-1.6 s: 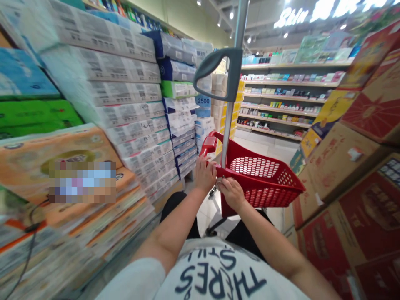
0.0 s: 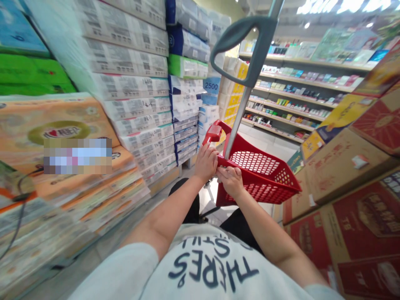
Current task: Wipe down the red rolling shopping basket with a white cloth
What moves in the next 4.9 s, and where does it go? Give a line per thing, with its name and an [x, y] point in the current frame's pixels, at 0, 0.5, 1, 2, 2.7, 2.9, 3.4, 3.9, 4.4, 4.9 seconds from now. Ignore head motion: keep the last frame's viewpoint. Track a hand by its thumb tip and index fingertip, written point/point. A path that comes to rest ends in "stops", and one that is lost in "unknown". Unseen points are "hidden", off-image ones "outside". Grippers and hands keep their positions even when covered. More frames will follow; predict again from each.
white cloth: [220, 172] [220, 161] [220, 151] [218, 151] [227, 133] [221, 150] [222, 150] [220, 158] [221, 150] [219, 159]
right hand: [221, 175]/[215, 170] [223, 167]/[218, 158] [223, 156]/[219, 148] [223, 152]/[219, 145] [229, 137]/[226, 128] [223, 148]/[221, 139] [224, 151]/[222, 143] [225, 162]/[220, 153] [220, 158]/[217, 156] [222, 170]/[217, 159]

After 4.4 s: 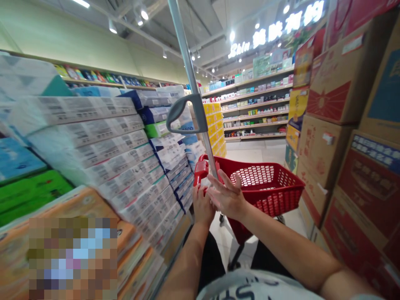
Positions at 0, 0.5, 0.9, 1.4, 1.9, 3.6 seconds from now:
red rolling shopping basket: [255, 191] [254, 193] [255, 192] [254, 192] [250, 194] [245, 188]
white cloth: [209, 187] [213, 194] [223, 193] [220, 195] [219, 192] [207, 170]
left hand: [213, 197]/[214, 188] [213, 196]/[213, 189] [208, 195]/[205, 184] [213, 184]/[204, 175] [207, 187]/[200, 179] [209, 189]/[206, 177]
right hand: [211, 195]/[208, 194] [221, 203]/[212, 195] [227, 185]/[223, 175] [223, 196]/[217, 187] [221, 185]/[214, 180] [209, 184]/[203, 181]

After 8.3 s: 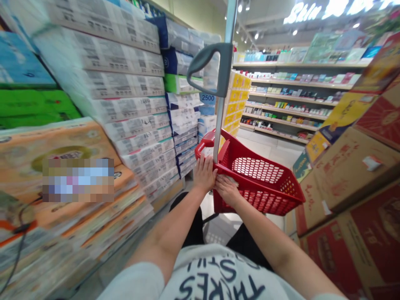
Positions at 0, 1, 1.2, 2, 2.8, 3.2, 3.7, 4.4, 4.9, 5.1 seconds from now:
white cloth: [227, 180] [225, 189] [225, 191] [226, 193] [223, 192] [221, 184] [225, 170] [227, 172] [234, 173] [230, 171]
left hand: [216, 170]/[213, 157] [213, 169]/[213, 158] [213, 169]/[213, 158] [212, 169]/[213, 159] [211, 168]/[212, 159] [209, 164]/[210, 156] [210, 164]/[210, 155] [209, 164]/[210, 156] [213, 163]/[213, 155] [212, 164]/[212, 156]
right hand: [216, 189]/[210, 186] [216, 198]/[209, 194] [216, 200]/[209, 195] [217, 203]/[210, 199] [228, 197]/[219, 193] [224, 189]/[218, 185] [230, 177]/[222, 171] [232, 177]/[224, 173] [238, 179]/[231, 174] [235, 177]/[227, 173]

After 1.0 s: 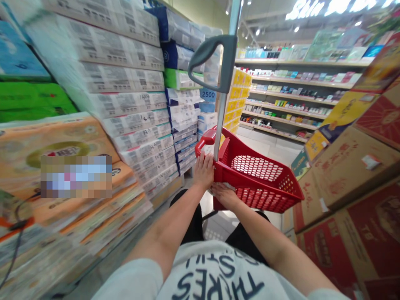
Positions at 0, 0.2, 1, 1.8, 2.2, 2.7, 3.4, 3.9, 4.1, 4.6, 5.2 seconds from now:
white cloth: [225, 187] [224, 188] [226, 190] [223, 189] [221, 181] [225, 167] [227, 169] [235, 170] [231, 169] [242, 175] [249, 178]
right hand: [216, 195]/[209, 191] [216, 197]/[209, 192] [216, 200]/[210, 196] [228, 194]/[219, 190] [224, 186]/[218, 182] [230, 174]/[222, 168] [232, 174]/[224, 170] [238, 176]/[231, 171] [235, 175]/[227, 170] [245, 182]/[239, 176] [251, 183]/[246, 178]

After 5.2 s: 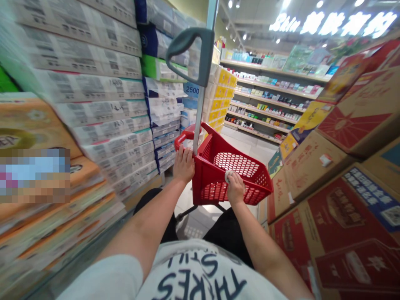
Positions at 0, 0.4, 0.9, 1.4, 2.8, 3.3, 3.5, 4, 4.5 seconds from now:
white cloth: [228, 176] [210, 171] [211, 184] [209, 186] [229, 178] [223, 177] [222, 176] [211, 178] [203, 182]
left hand: [193, 160]/[194, 150] [191, 159]/[190, 149] [196, 158]/[195, 149] [195, 160]/[194, 150] [194, 159]/[192, 150] [191, 155]/[191, 143] [203, 163]/[207, 157] [205, 161]/[206, 160] [204, 161]/[207, 160]
right hand: [230, 181]/[226, 176] [216, 182]/[207, 174] [211, 189]/[206, 186] [208, 189]/[203, 189] [232, 180]/[231, 174] [228, 181]/[226, 174] [227, 182]/[223, 173] [213, 187]/[207, 181] [204, 187]/[199, 183]

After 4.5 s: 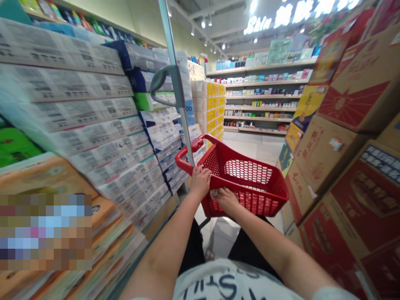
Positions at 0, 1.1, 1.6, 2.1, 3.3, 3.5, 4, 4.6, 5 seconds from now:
white cloth: [215, 194] [218, 176] [215, 174] [216, 180] [222, 187] [227, 172] [217, 175] stops
right hand: [217, 199]/[211, 197] [221, 181]/[217, 175] [219, 182]/[214, 174] [220, 184]/[218, 179] [224, 175]/[226, 182] [232, 164]/[228, 162] [219, 181]/[216, 180] [221, 185]/[216, 178] [224, 191]/[215, 185]

